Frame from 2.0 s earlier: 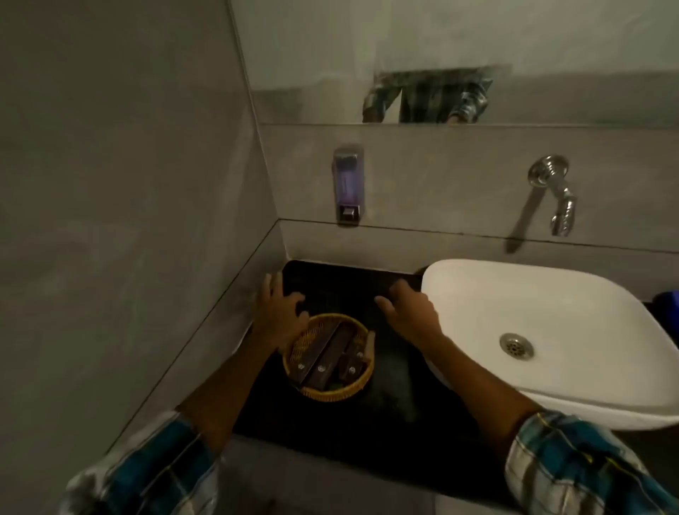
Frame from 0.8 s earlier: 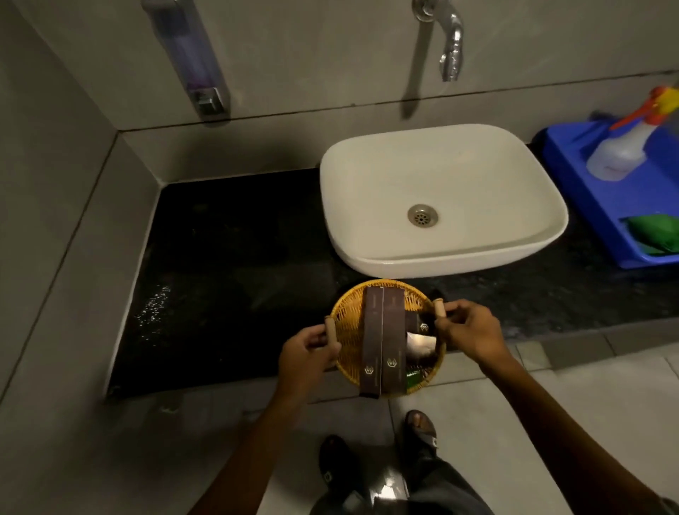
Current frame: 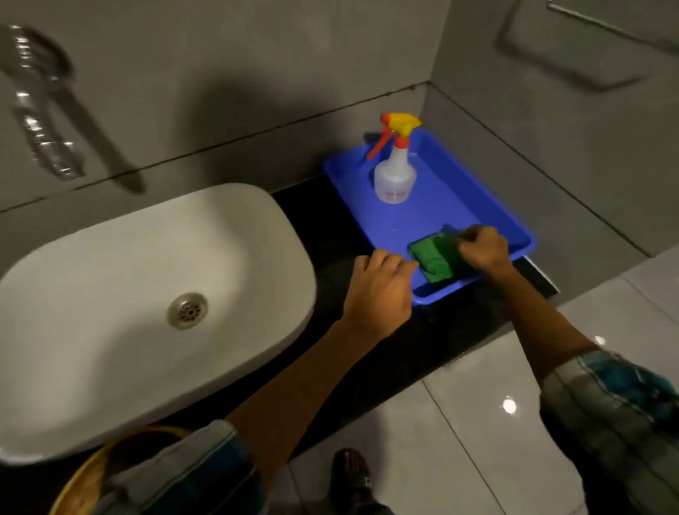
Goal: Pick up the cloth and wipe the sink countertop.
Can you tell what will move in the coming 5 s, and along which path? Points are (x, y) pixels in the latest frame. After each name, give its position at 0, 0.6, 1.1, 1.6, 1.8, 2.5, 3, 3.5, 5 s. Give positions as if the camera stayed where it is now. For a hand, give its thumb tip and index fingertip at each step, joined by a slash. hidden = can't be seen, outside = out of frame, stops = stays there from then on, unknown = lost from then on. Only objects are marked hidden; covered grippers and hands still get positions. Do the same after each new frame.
green cloth: (439, 256) (434, 232) outside outside outside outside outside outside outside
left hand: (406, 284)/(412, 266) (403, 239)/(387, 207) outside outside outside outside outside outside outside
right hand: (456, 241)/(460, 243) (429, 232)/(438, 219) (8, 387)/(1, 341) outside outside outside outside outside outside

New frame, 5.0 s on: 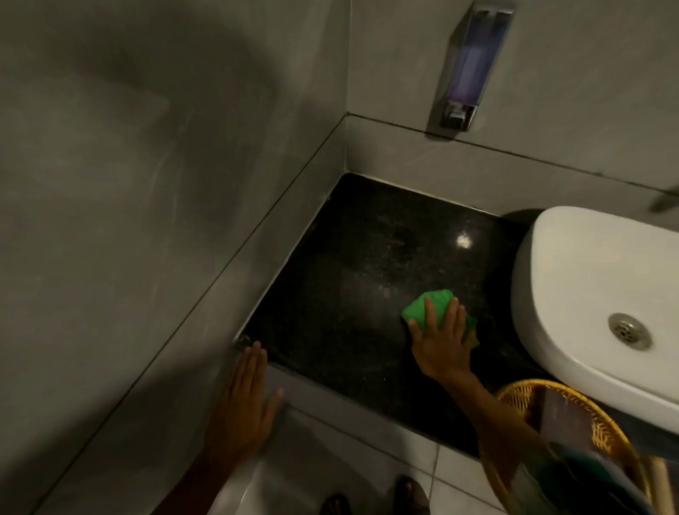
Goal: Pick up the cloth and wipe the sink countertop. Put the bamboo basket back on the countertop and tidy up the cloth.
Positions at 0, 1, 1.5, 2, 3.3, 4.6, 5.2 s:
round bamboo basket with toiletries: (562, 441) (562, 441) (562, 441) (562, 441) (448, 381) (375, 325) (375, 325)
green cloth: (437, 314) (356, 342) (425, 309) (422, 268) (438, 268) (486, 243) outside
left hand: (281, 388)/(261, 354) (289, 388)/(262, 352) (335, 343)/(331, 327) (405, 268)/(404, 254) (365, 329)/(362, 317) (465, 227)/(457, 220) outside
right hand: (412, 322)/(431, 300) (330, 355)/(347, 322) (431, 296)/(451, 286) (438, 275)/(441, 270) (477, 395)/(484, 366) (489, 246)/(503, 252) outside

